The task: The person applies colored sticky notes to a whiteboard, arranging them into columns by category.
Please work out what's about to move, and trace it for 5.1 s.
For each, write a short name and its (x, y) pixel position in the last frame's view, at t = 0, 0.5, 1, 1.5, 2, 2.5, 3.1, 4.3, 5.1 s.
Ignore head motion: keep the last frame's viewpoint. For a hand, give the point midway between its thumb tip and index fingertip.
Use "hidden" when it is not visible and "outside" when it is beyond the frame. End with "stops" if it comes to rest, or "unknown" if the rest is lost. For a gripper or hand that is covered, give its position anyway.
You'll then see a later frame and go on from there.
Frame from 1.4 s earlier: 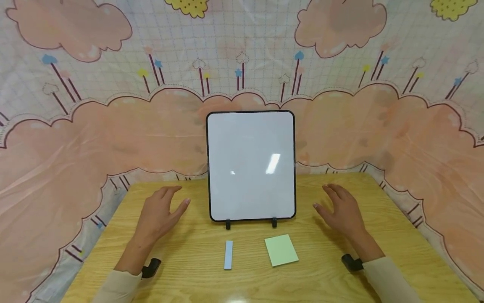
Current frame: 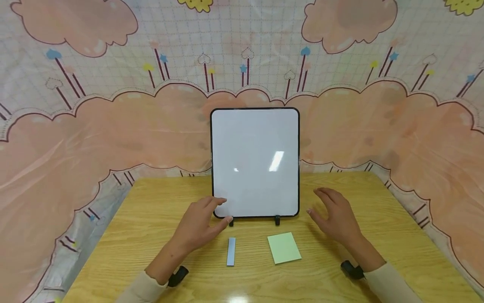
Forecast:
left hand: (223, 210) (234, 216) (247, 222) (255, 230) (263, 235) (271, 243) (273, 250) stops
right hand: (306, 201) (301, 206) (296, 211) (291, 218) (285, 226) (282, 235) (279, 248) (279, 254) (279, 249)

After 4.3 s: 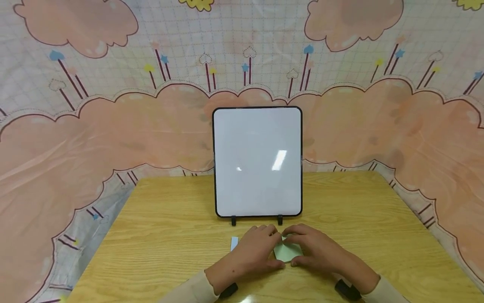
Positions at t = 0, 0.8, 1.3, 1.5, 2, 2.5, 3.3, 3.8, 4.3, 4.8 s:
light green square sticky note: (287, 249) (287, 249) (287, 251) (290, 250) (287, 240) (284, 241) (285, 240) stops
left hand: (278, 253) (277, 251) (281, 253) (285, 260) (285, 270) (282, 277) (280, 274) (281, 270) stops
right hand: (281, 254) (281, 249) (279, 247) (279, 246) (275, 244) (272, 243) (279, 243) (280, 239) (280, 236) (279, 234)

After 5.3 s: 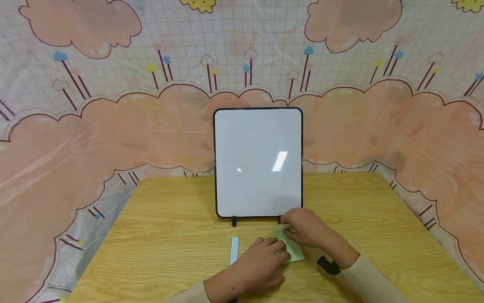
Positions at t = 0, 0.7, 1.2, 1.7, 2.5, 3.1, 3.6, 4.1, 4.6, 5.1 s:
light green square sticky note: (284, 234) (280, 219) (279, 214) (276, 205) (275, 199) (276, 191) (275, 186) (276, 179) (277, 171) (277, 167)
right hand: (279, 232) (277, 221) (275, 215) (274, 208) (273, 200) (274, 193) (272, 188) (274, 181) (274, 173) (274, 169)

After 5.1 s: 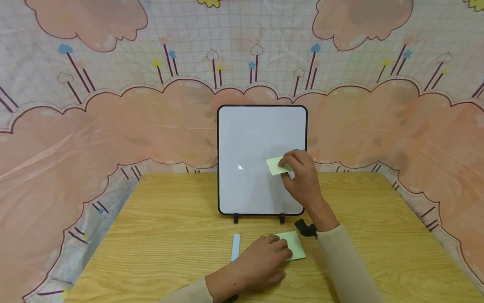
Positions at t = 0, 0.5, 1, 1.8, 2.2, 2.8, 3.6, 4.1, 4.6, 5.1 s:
light green square sticky note: (280, 165) (281, 159) (281, 158) (280, 151) stops
right hand: (277, 167) (279, 162) (280, 160) (279, 152) (278, 151) (280, 155) stops

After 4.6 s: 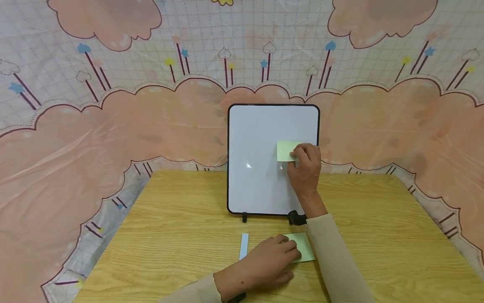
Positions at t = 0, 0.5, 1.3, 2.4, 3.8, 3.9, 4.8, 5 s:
left hand: (291, 265) (290, 265) (291, 265) (291, 265) (289, 260) (288, 256) (287, 212) (288, 200)
right hand: (289, 155) (289, 156) (289, 159) (280, 161) (287, 161) stops

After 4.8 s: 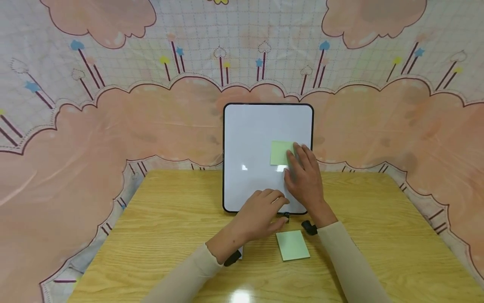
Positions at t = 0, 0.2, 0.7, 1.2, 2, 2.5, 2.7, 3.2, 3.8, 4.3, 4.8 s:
left hand: (283, 211) (283, 199) (288, 172) (289, 159) (284, 156) (278, 156) (276, 157) unknown
right hand: (282, 160) (282, 160) (283, 159) (282, 159) (281, 159) (283, 160) (283, 160) (283, 159) (283, 163) (285, 169) (286, 178)

